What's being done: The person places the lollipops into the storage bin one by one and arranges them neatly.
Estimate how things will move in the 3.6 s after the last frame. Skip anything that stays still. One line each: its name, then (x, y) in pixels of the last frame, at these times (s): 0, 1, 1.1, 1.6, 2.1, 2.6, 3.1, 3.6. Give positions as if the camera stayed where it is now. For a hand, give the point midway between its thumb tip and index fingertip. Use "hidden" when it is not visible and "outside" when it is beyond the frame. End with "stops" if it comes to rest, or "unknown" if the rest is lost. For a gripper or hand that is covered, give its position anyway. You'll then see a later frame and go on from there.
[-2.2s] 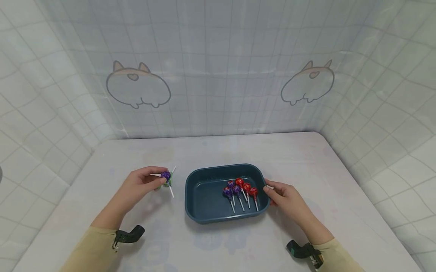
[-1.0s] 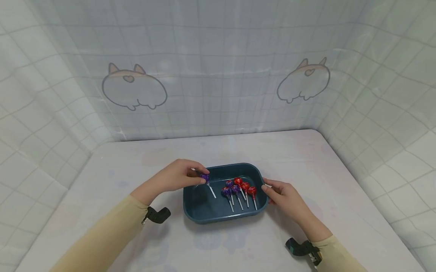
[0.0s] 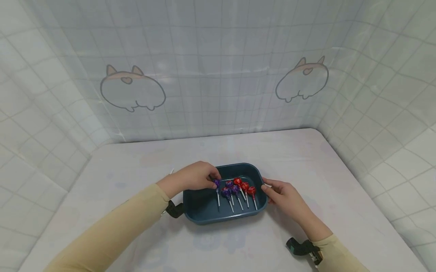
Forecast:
left hand: (213, 185) (215, 189) (215, 189) (216, 190) (215, 189) (215, 190) (213, 183) (193, 172)

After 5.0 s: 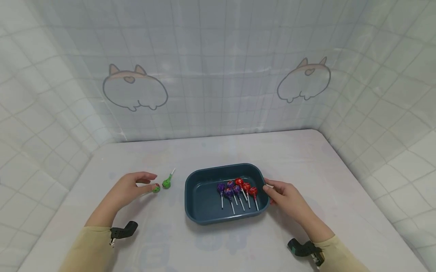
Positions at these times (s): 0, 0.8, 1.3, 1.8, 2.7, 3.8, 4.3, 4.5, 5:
green lollipop: (155, 188) (154, 187) (151, 181) (153, 178) (167, 178) (205, 183) (213, 191) (214, 193) (216, 196)
left hand: (149, 183) (152, 190) (147, 181) (151, 179) (160, 175) (199, 180) (207, 190) (207, 193) (208, 196)

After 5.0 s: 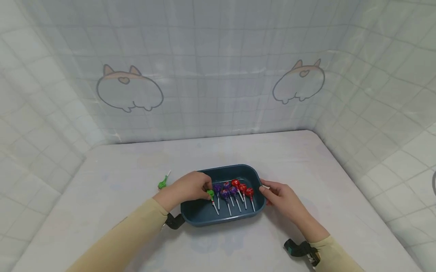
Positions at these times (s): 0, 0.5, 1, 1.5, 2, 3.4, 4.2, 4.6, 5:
green lollipop: (163, 183) (163, 183) (163, 183) (163, 183) hidden (164, 183) (159, 178) (157, 176) (155, 176)
left hand: (204, 197) (206, 196) (207, 195) (203, 189) (187, 174) (157, 187) (152, 183) (148, 174) (149, 175)

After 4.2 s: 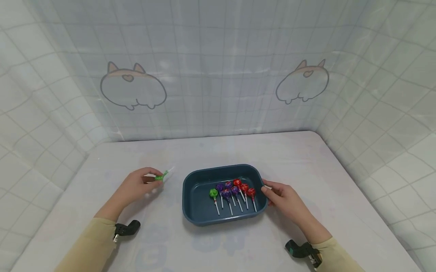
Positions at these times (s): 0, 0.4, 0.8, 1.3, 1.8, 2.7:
green lollipop: (161, 177) (159, 174) (158, 174) (159, 173) (176, 173) (202, 189)
left hand: (154, 181) (151, 172) (151, 173) (152, 170) (169, 171) (197, 188)

